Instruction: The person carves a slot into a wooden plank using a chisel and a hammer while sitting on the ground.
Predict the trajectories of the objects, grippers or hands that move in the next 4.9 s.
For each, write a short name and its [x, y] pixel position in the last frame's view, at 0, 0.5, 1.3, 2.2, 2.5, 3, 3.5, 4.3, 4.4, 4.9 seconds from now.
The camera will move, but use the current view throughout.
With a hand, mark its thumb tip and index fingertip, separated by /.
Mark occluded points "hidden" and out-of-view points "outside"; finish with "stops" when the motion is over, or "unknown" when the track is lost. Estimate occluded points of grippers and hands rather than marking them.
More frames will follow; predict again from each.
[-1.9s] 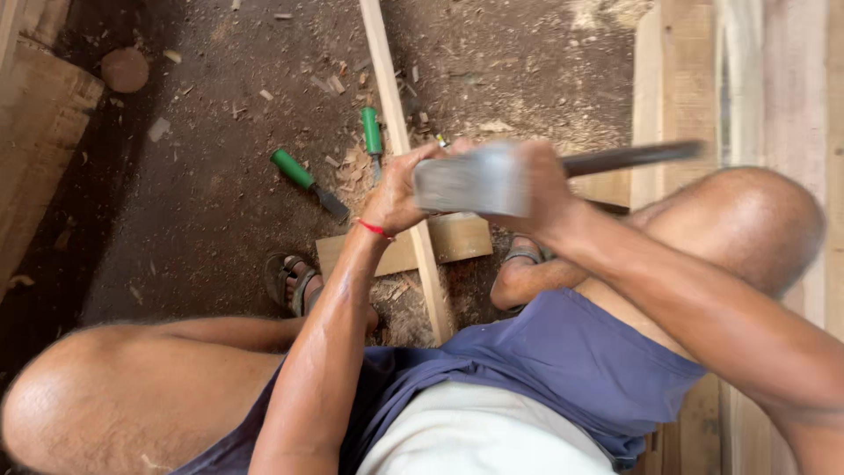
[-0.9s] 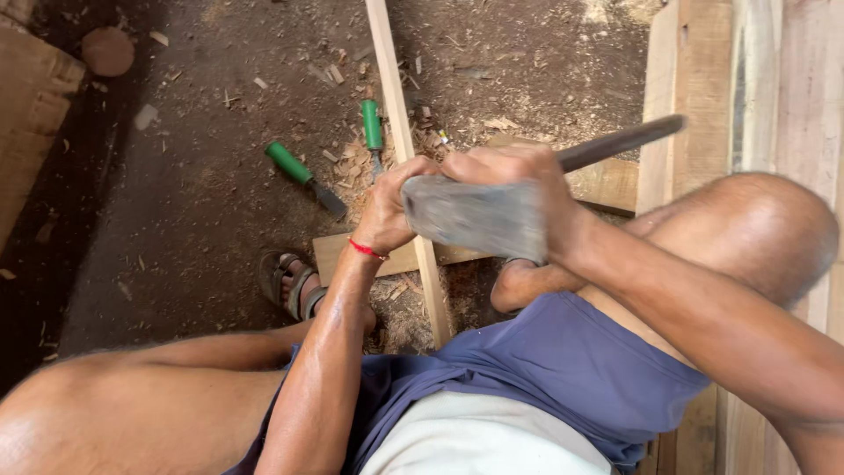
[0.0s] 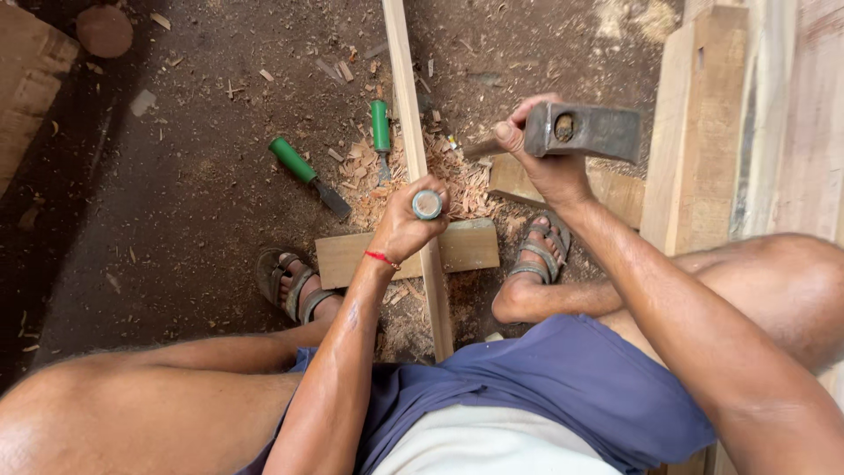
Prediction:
adze-shaped hammer with dark wooden handle: [561, 132] [563, 134] [554, 155] [568, 143] [556, 130] [736, 128] [712, 175] [583, 152] [566, 166] [509, 194]
narrow chisel with green handle: [426, 206] [423, 186] [305, 169] [321, 175] stops
wide chisel with green handle: [310, 177] [310, 177] [310, 177] [297, 183] [326, 165] [419, 175] [445, 181] [453, 192] [455, 191] [442, 197]
left hand: [450, 214]/[449, 199] [441, 203]/[441, 190] [257, 130]/[240, 138] [289, 161]/[267, 153] [312, 140]/[306, 123] [439, 182]/[421, 149] [463, 205]/[466, 176] [461, 218]/[472, 193] [465, 217]/[479, 186] [461, 221]/[472, 192]
right hand: [496, 128]/[514, 120] [501, 138]/[508, 141] [499, 143]/[505, 150] [514, 129]/[523, 126] [497, 134]/[504, 132] [580, 116]/[598, 132] [589, 153]/[607, 152] [513, 194]/[526, 160] [510, 194]/[509, 169] [496, 201]/[491, 194]

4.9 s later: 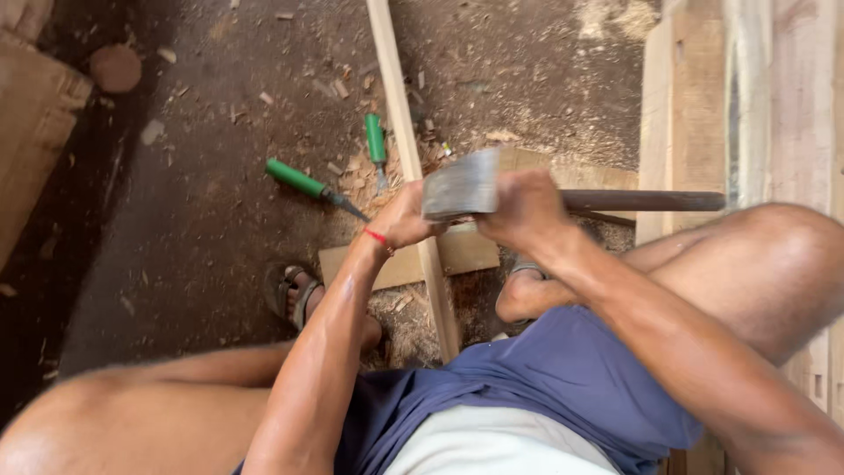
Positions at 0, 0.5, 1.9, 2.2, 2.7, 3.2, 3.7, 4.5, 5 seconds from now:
adze-shaped hammer with dark wooden handle: [494, 191] [480, 198] [466, 199] [541, 149] [527, 141] [519, 149] [487, 182] [459, 195] [574, 145]
wide chisel with green handle: [433, 198] [423, 205] hidden [406, 139] [393, 182] [409, 182] [410, 187] [389, 182] [372, 179]
left hand: [452, 220]/[462, 193] [452, 221]/[457, 189] [455, 217]/[456, 195] [433, 163]/[418, 119] [430, 187]/[419, 182] [436, 197]/[429, 184] [453, 202]/[438, 181] [456, 216]/[445, 188] [402, 196]/[390, 174]
right hand: [482, 199]/[478, 192] [482, 190]/[466, 184] [484, 201]/[475, 195] [478, 182]/[485, 149] [470, 187]/[483, 156] [469, 189]/[472, 166] [475, 191]/[475, 184] [474, 193]/[462, 191] [487, 161]/[501, 128]

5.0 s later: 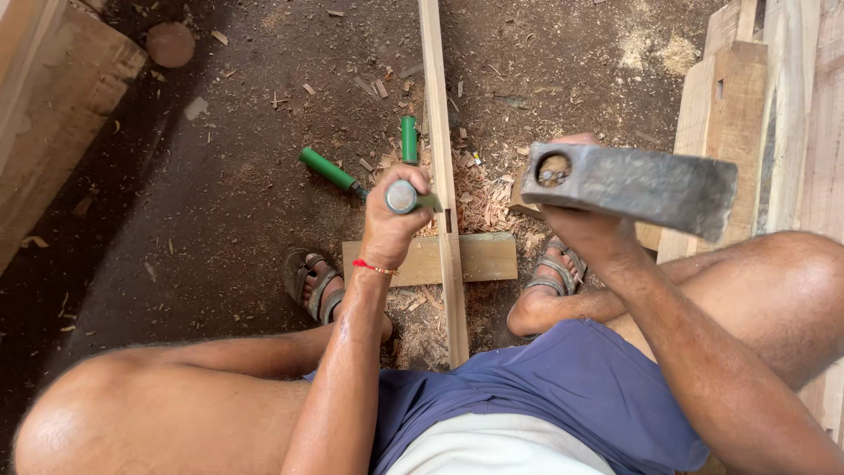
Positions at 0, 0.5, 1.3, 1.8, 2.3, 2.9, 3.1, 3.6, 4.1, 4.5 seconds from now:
adze-shaped hammer with dark wooden handle: [613, 185] [609, 174] [502, 231] [594, 204] [588, 190] [591, 198] [595, 203] [593, 198] [581, 169] [684, 171]
narrow chisel with green handle: [348, 182] [348, 182] [348, 182] [348, 182] [348, 182] [348, 182] [348, 182] [351, 194] [436, 146] [422, 197]
wide chisel with green handle: [413, 199] [438, 214] [401, 184] [377, 164] [374, 229] [387, 217] stops
left hand: [433, 212]/[425, 191] [456, 228]/[455, 211] [487, 232]/[481, 219] [395, 160]/[372, 146] [370, 218]/[347, 215] [382, 191]/[369, 176] [376, 180]/[354, 171] [337, 186]/[324, 183] [450, 168]/[452, 139] [443, 206]/[437, 186]
right hand: [523, 189]/[541, 159] [529, 198]/[544, 173] [494, 215]/[494, 216] [521, 188]/[538, 177] [530, 179]/[536, 177] [533, 182]/[538, 181] [535, 182]/[541, 183] [537, 181]/[542, 179] [515, 169]/[524, 171] [583, 145]/[598, 146]

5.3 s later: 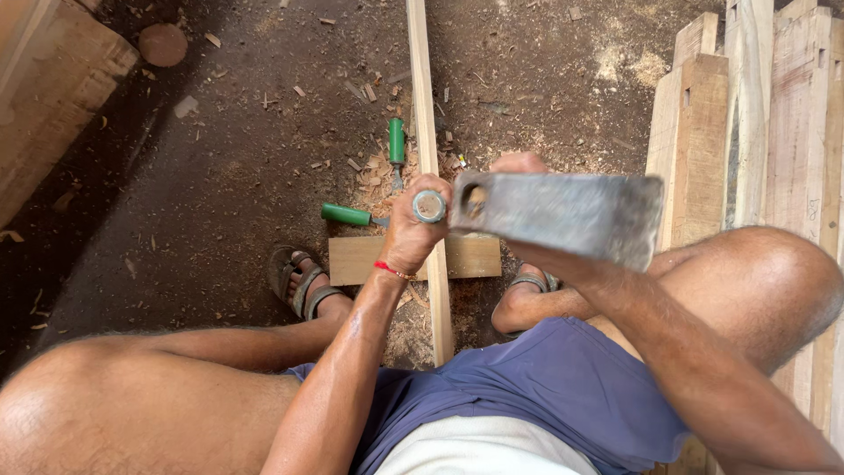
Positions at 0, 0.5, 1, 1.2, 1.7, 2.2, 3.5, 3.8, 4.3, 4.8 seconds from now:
adze-shaped hammer with dark wooden handle: [547, 214] [545, 242] [490, 205] [509, 212] [683, 255] [690, 164] [531, 230] [509, 222] [514, 218] [749, 154]
narrow chisel with green handle: [429, 207] [429, 213] [422, 196] [418, 187] [405, 157] [412, 176] [447, 210] [443, 210] [445, 205] [353, 143]
left hand: [457, 218]/[450, 203] [466, 223]/[461, 207] [467, 220]/[459, 192] [471, 221]/[464, 201] [421, 184]/[402, 154] [420, 216]/[411, 196] [476, 226]/[474, 198] [476, 229]/[476, 203] [459, 222]/[460, 205] [326, 131]/[306, 138]
right hand: [497, 195]/[509, 178] [498, 266]/[496, 201] [479, 212]/[487, 200] [483, 212]/[495, 203] [563, 193]/[587, 173] [582, 169]/[602, 155] [482, 215]/[491, 198] [475, 213]/[483, 193] [486, 210]/[502, 201] [688, 153]/[720, 149]

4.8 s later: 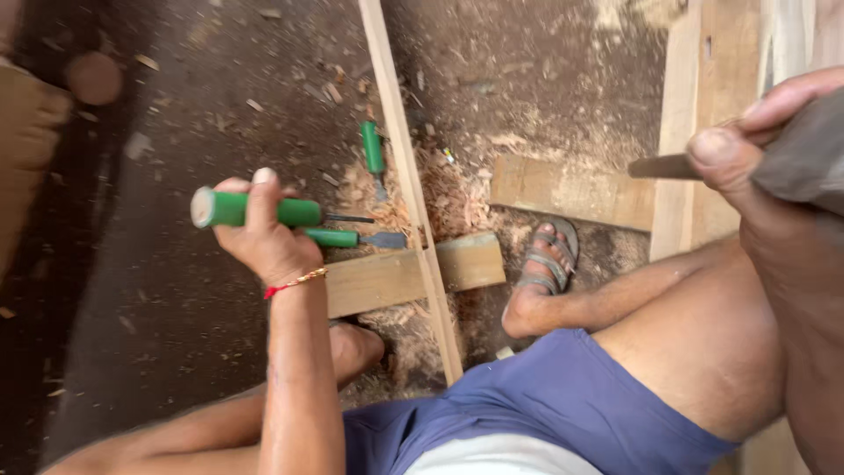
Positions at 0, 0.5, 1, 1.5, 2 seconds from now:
adze-shaped hammer with dark wooden handle: [791, 158] [665, 217] [668, 246] [663, 236] [648, 187]
narrow chisel with green handle: [283, 212] [311, 213] [335, 198] [363, 215] [366, 230]
left hand: [263, 173]/[243, 185] [295, 175]/[279, 183] [332, 170]/[315, 163] [402, 197]/[374, 195] [391, 210]/[373, 214]
right hand: [706, 157]/[750, 150] [696, 200]/[720, 239] [697, 213]/[716, 238] [668, 203]/[694, 192] [568, 205]/[587, 180]

